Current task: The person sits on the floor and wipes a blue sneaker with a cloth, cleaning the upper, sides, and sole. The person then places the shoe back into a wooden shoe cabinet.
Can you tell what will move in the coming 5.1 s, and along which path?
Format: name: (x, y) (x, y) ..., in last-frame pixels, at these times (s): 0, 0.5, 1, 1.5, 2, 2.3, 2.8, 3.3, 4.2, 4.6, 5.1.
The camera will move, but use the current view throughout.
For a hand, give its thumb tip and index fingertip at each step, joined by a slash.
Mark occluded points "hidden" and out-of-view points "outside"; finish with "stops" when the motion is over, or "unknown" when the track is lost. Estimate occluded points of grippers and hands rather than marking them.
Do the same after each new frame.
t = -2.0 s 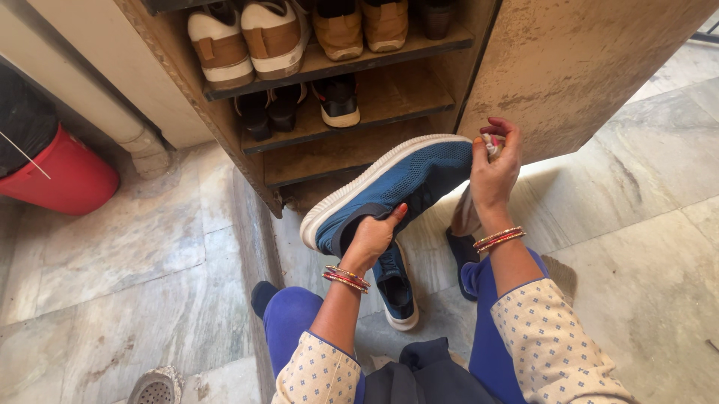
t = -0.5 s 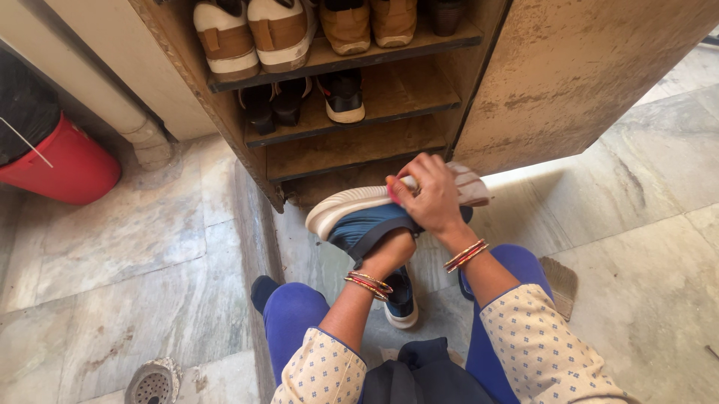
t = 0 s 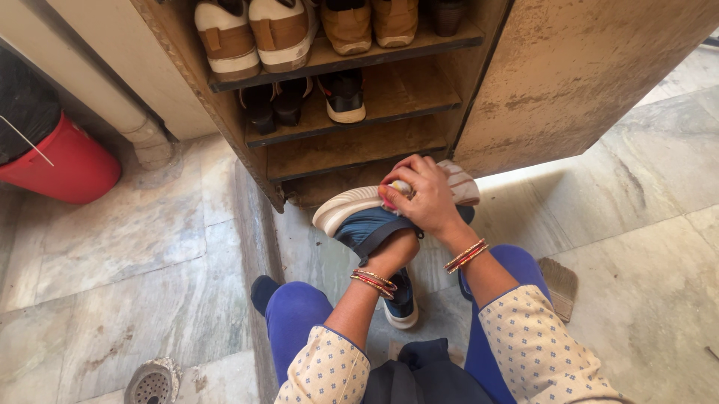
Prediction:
blue sneaker with white sole: (382, 213) (385, 208) (377, 213) (380, 208) (378, 197) (378, 198) (377, 196) (377, 196) (389, 191) (386, 188) (380, 187)
pink and white patterned cloth: (455, 183) (474, 185) (445, 179) (471, 182) (441, 160) (447, 157) (440, 154) (482, 174) (481, 172) (437, 139) (447, 179)
left hand: (415, 232)/(415, 232) (410, 227)/(415, 217) (406, 227)/(409, 212) (412, 217)/(413, 214) (407, 207)/(405, 212) (408, 207)/(405, 213) (403, 198)/(407, 198) (380, 182)/(395, 182) (360, 178)/(397, 170) (377, 182)/(393, 177) (352, 179)/(380, 167)
right hand: (382, 192)/(388, 184) (411, 166)/(423, 164) (386, 207)/(379, 187) (403, 176)/(407, 165) (434, 153)/(443, 144) (442, 150)/(455, 137) (420, 156)/(435, 137) (411, 164)/(412, 140) (410, 162)/(408, 143) (426, 150)/(433, 133) (388, 181)/(385, 165)

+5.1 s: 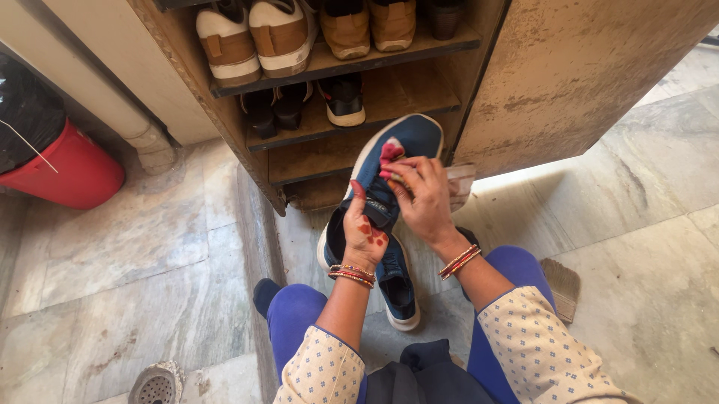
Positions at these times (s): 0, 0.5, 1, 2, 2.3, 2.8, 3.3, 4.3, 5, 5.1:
blue sneaker with white sole: (381, 189) (358, 170) (396, 179) (386, 184) (389, 188) (381, 194) stops
pink and white patterned cloth: (447, 180) (351, 194) (413, 149) (412, 147) (447, 130) (446, 144) (404, 161) (423, 149) (431, 146) (431, 146)
left hand: (352, 180)/(380, 169) (314, 181)/(339, 181) (353, 177)/(392, 168) (366, 185)/(392, 186) (391, 185)/(401, 196) (413, 206)/(404, 229) (410, 207)/(410, 204) (413, 202)/(414, 197) stops
right hand: (388, 182)/(385, 166) (362, 221)/(352, 204) (420, 156)/(424, 144) (407, 168)/(407, 157) (452, 142)/(458, 132) (444, 148)/(450, 139) (402, 173)/(399, 163) (425, 156)/(428, 145) (436, 150)/(441, 140) (437, 150)/(442, 141)

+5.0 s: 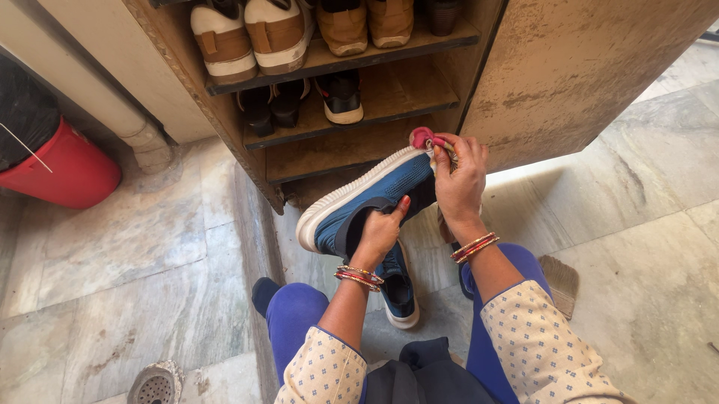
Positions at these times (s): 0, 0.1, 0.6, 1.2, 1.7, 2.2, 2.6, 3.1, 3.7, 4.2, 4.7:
pink and white patterned cloth: (429, 144) (429, 144) (430, 142) (428, 141) (430, 138) (431, 138) (391, 157) (430, 129) (380, 170) (405, 140) (427, 138)
left hand: (408, 199)/(407, 193) (407, 198)/(408, 191) (405, 197)/(407, 192) (402, 196)/(403, 190) (400, 194)/(401, 185) (398, 194)/(398, 181) (401, 196)/(405, 185) (392, 190)/(394, 179) (398, 206)/(402, 198) (398, 195)/(398, 187) (381, 187)/(384, 177)
right hand: (434, 148)/(439, 138) (435, 148)/(439, 138) (436, 147)/(441, 138) (431, 147)/(436, 138) (434, 146)/(440, 137) (428, 149)/(434, 140) (396, 171)/(394, 158) (433, 143)/(442, 132) (386, 179)/(385, 168) (416, 153)/(421, 140) (434, 143)/(442, 131)

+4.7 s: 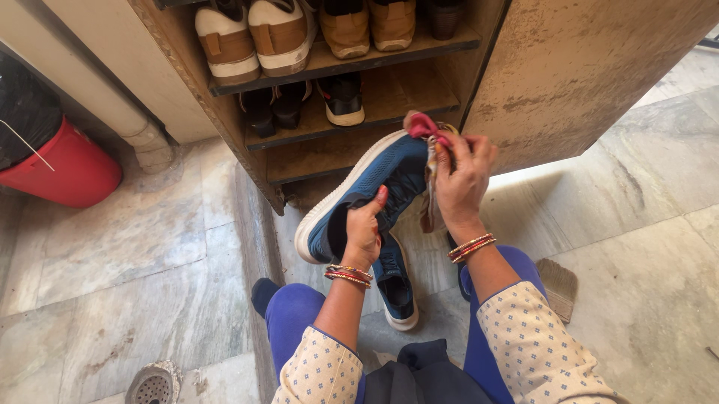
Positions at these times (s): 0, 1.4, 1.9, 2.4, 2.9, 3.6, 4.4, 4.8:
blue sneaker with white sole: (373, 191) (373, 168) (335, 161) (345, 156) (381, 162) (391, 183) (369, 205) (369, 211)
pink and white patterned cloth: (428, 140) (413, 137) (373, 201) (385, 182) (430, 154) (471, 148) (464, 183) (441, 194)
left hand: (381, 188)/(385, 179) (361, 178)/(373, 175) (332, 180)/(349, 165) (358, 174)/(367, 158) (376, 179)/(383, 183) (409, 202)/(401, 222) (392, 220)/(396, 217) (405, 227)/(407, 206)
right hand: (434, 145)/(443, 134) (408, 161)/(412, 137) (368, 219)/(362, 193) (379, 196)/(380, 171) (423, 160)/(430, 140) (472, 143)/(480, 129) (410, 177)/(398, 167) (381, 209)/(366, 196)

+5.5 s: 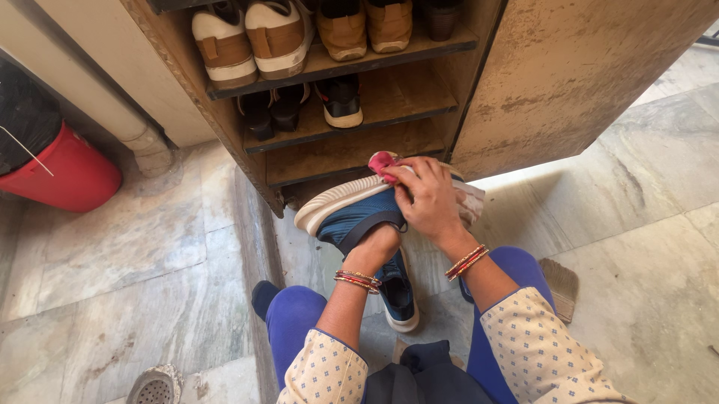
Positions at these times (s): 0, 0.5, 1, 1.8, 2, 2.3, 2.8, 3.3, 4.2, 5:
blue sneaker with white sole: (373, 208) (371, 203) (361, 194) (377, 183) (384, 180) (405, 186) (391, 184) (361, 182) (380, 178) (363, 185)
pink and white patterned cloth: (391, 168) (412, 152) (442, 151) (436, 171) (447, 159) (464, 152) (441, 145) (381, 163) (423, 231) (378, 173)
left hand: (393, 224)/(401, 209) (391, 223)/(394, 217) (391, 203)/(392, 201) (370, 183)/(375, 183) (376, 192)/(378, 180) (431, 233)/(416, 197) (413, 203)/(406, 194) (348, 179)/(366, 207) (381, 188)/(380, 225) (371, 186)/(378, 176)
right hand: (397, 186)/(389, 169) (419, 171)/(413, 151) (443, 157)/(453, 139) (447, 145)/(447, 142) (444, 145)/(454, 137) (457, 137)/(471, 129) (429, 150)/(443, 132) (374, 192)/(378, 170) (409, 172)/(406, 171) (382, 194)/(382, 155)

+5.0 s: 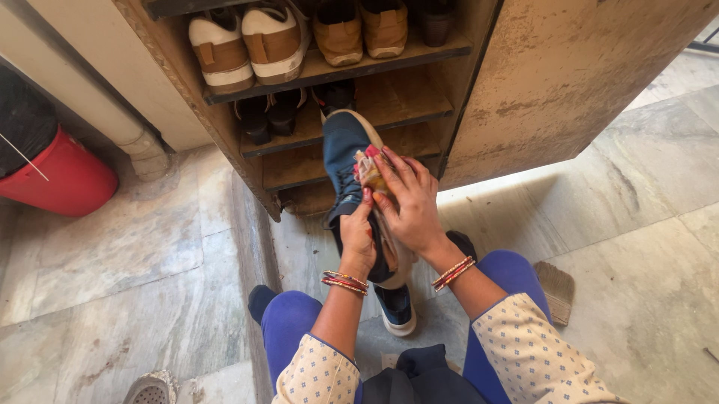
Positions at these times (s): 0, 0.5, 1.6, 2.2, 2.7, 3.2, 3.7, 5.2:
blue sneaker with white sole: (359, 189) (387, 192) (357, 188) (351, 181) (353, 183) (317, 178) (339, 176) (343, 181)
pink and white patterned cloth: (374, 176) (419, 157) (361, 177) (376, 198) (371, 182) (354, 207) (368, 190) (381, 196)
left hand: (367, 189)/(374, 180) (396, 204)/(396, 226) (339, 187)/(364, 195) (330, 185)/(357, 200) (347, 187)/(380, 185) (299, 183)/(327, 186) (324, 183)/(357, 186) (361, 184)/(388, 204)
right hand: (379, 197)/(379, 159) (421, 175)/(422, 140) (383, 200)/(371, 182) (391, 197)/(380, 187) (370, 207)/(371, 174) (367, 224)/(344, 201) (371, 205)/(359, 183) (380, 205)/(375, 181)

